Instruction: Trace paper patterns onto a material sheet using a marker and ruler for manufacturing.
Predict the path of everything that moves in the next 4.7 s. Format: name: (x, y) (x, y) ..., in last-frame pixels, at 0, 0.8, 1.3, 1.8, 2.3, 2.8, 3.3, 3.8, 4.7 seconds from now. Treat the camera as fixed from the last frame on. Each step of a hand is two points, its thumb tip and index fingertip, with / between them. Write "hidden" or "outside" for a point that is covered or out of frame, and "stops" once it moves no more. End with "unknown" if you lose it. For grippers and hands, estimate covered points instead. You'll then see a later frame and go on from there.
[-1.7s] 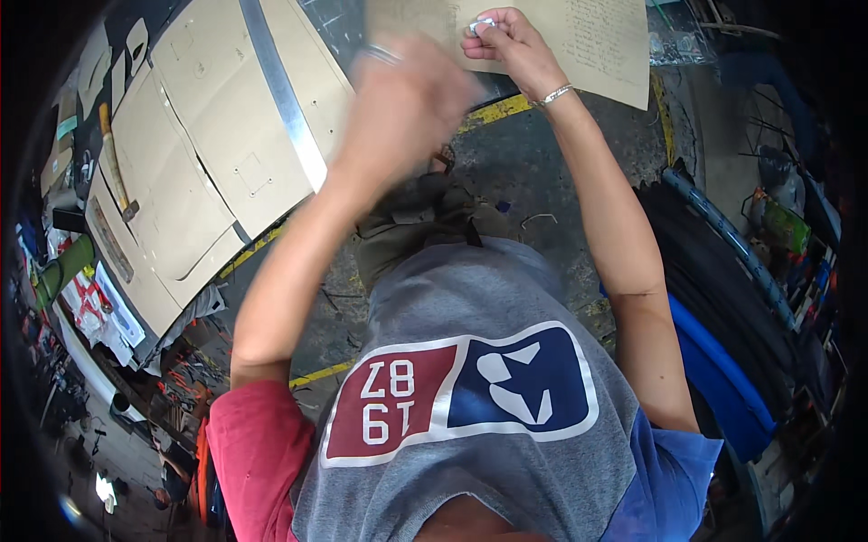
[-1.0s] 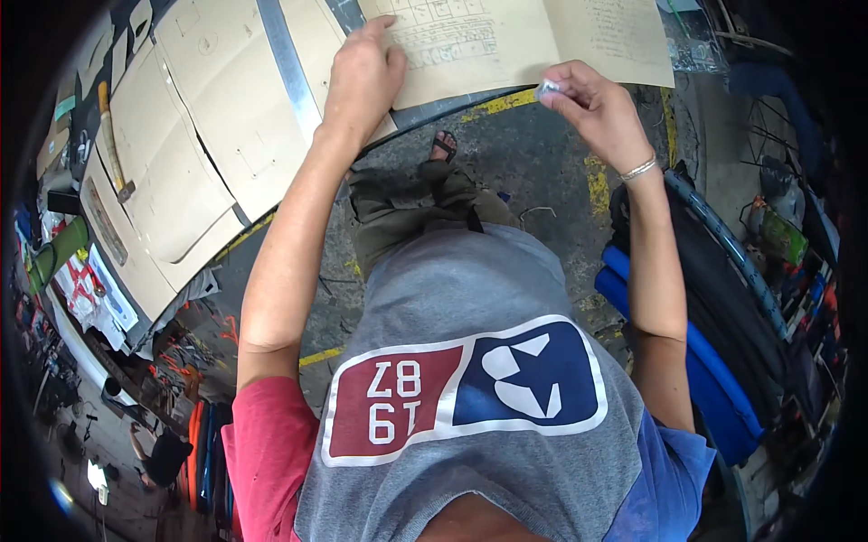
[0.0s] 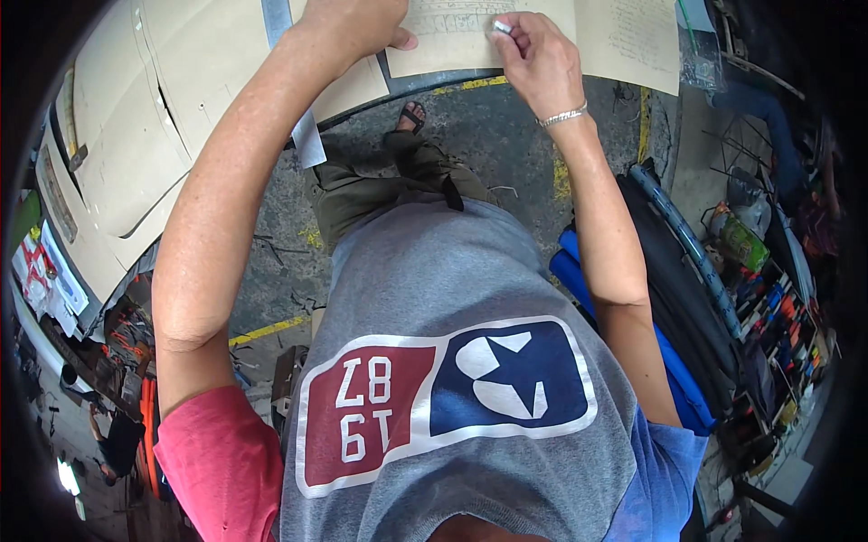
small white eraser: (502, 27) (493, 40) (485, 39) outside outside outside (524, 19) (499, 12) (501, 13)
folded tan sheet with notes and diagram: (572, 16) (572, 16) (572, 16) (572, 16) (595, 3) outside stops
left hand: (407, 42)/outside (417, 52)/outside (402, 45)/outside (454, 24)/outside (459, 41)/(458, 0) (449, 37)/outside (445, 36)/outside (434, 38)/outside (439, 37)/outside
right hand: (500, 34)/(507, 22) (492, 44)/(498, 31) (485, 45)/(489, 34) outside outside outside (521, 22)/(521, 9) (499, 18)/(495, 6) (503, 17)/(499, 4)

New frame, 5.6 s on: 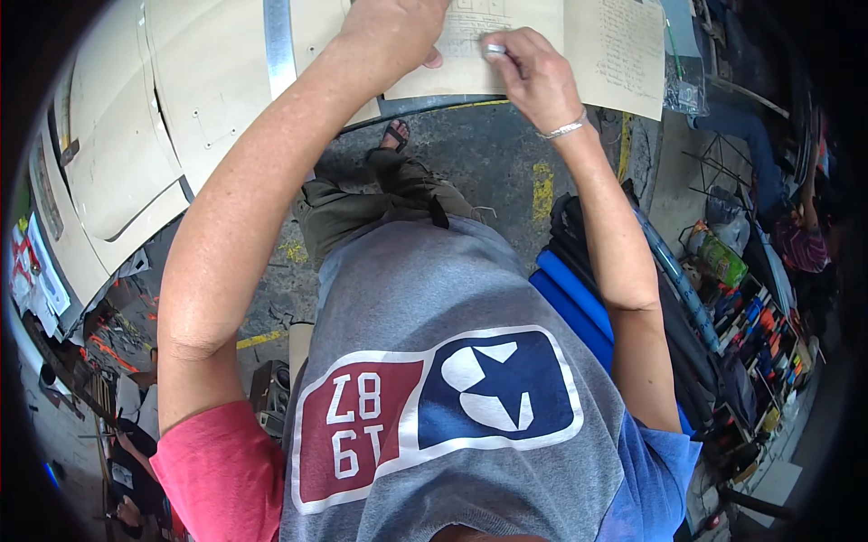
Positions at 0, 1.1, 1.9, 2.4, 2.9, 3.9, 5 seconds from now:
small white eraser: (495, 49) (500, 54) (493, 54) (522, 28) (533, 14) (487, 38) (482, 45)
right hand: (497, 52)/(493, 39) (513, 62)/(507, 51) (502, 59)/(498, 48) (518, 34)/(513, 31) (533, 15)/(520, 6) (496, 44)/(490, 23) (481, 50)/(474, 36)

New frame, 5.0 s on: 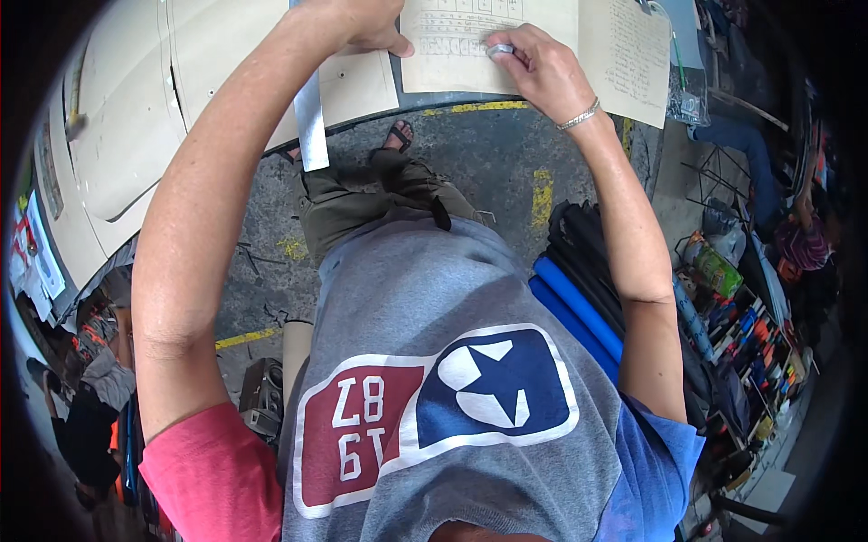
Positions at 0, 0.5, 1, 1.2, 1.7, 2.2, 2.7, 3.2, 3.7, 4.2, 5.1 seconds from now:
small white eraser: (499, 49) (548, 29) (482, 36) (497, 40) (484, 38) (507, 42) (476, 38) (472, 39) (489, 52) (449, 47) (467, 49)
right hand: (498, 54)/(492, 40) (547, 34)/(547, 17) (480, 43)/(480, 28) (496, 45)/(496, 32) (487, 45)/(483, 31) (505, 47)/(502, 31) (480, 44)/(477, 28) (473, 47)/(469, 33) (489, 55)/(482, 43) (464, 50)/(455, 42) (474, 58)/(470, 52)

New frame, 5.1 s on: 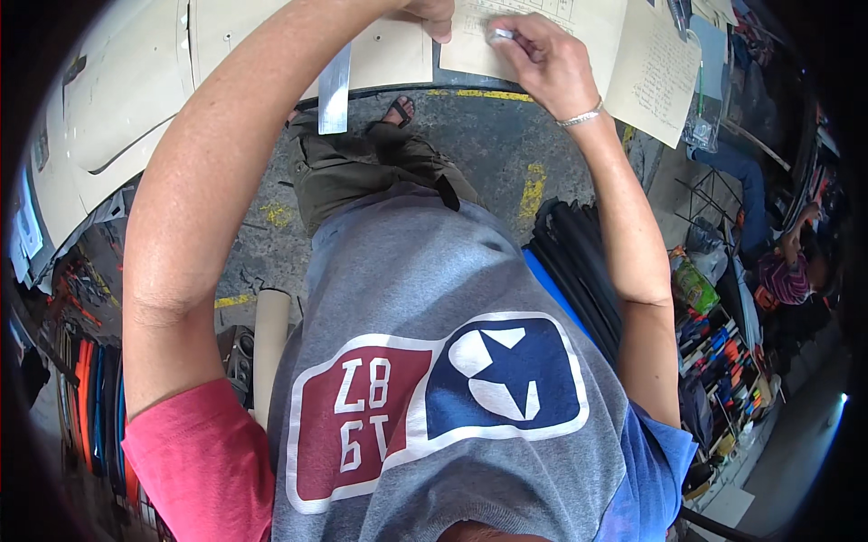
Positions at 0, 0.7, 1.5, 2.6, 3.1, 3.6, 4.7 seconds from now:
small white eraser: (503, 34) (495, 24) (473, 13) (540, 31) (500, 20) (496, 21) (488, 22)
right hand: (510, 44)/(506, 37) (503, 31)/(499, 22) (479, 14)/(473, 2) (542, 38)/(536, 25) (510, 27)/(500, 16) (507, 25)/(493, 12) (501, 30)/(490, 19)

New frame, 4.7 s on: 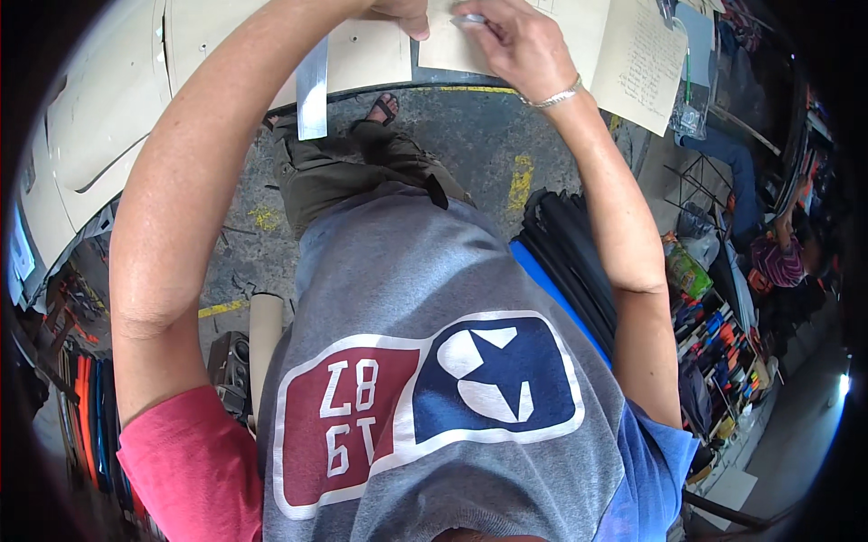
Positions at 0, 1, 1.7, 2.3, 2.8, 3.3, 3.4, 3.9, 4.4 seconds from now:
small white eraser: (473, 18) (496, 37) (556, 52) (464, 21) (509, 27) (557, 40) (520, 24) (523, 24) (560, 36)
right hand: (486, 26)/(475, 15) (510, 40)/(499, 28) (554, 54)/(547, 40) (471, 23)/(458, 11) (512, 35)/(501, 19) (549, 39)/(547, 27) (516, 30)/(516, 16) (529, 30)/(526, 20) (554, 36)/(555, 26)

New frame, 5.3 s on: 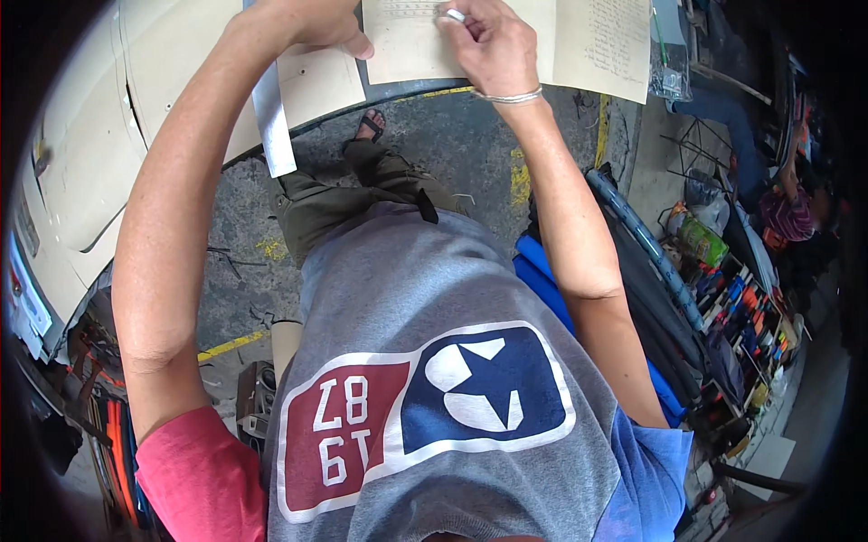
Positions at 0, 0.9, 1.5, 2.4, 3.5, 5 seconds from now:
small white eraser: (454, 15) (527, 23) (519, 18) (517, 22) outside hidden
folded tan sheet with notes and diagram: (552, 19) (552, 19) (552, 19) (552, 19) (533, 6) hidden
bunch of pens and red-tipped cutter: hidden hidden hidden outside outside (559, 118)
left hand: (366, 52)/outside (415, 34)/outside (523, 61)/(512, 19) (502, 68)/(510, 72) outside unknown
right hand: (464, 18)/(464, 15) (531, 21)/(522, 15) (539, 16)/(521, 8) (532, 14)/(514, 13) (536, 3)/(527, 2) (629, 79)/(612, 79)

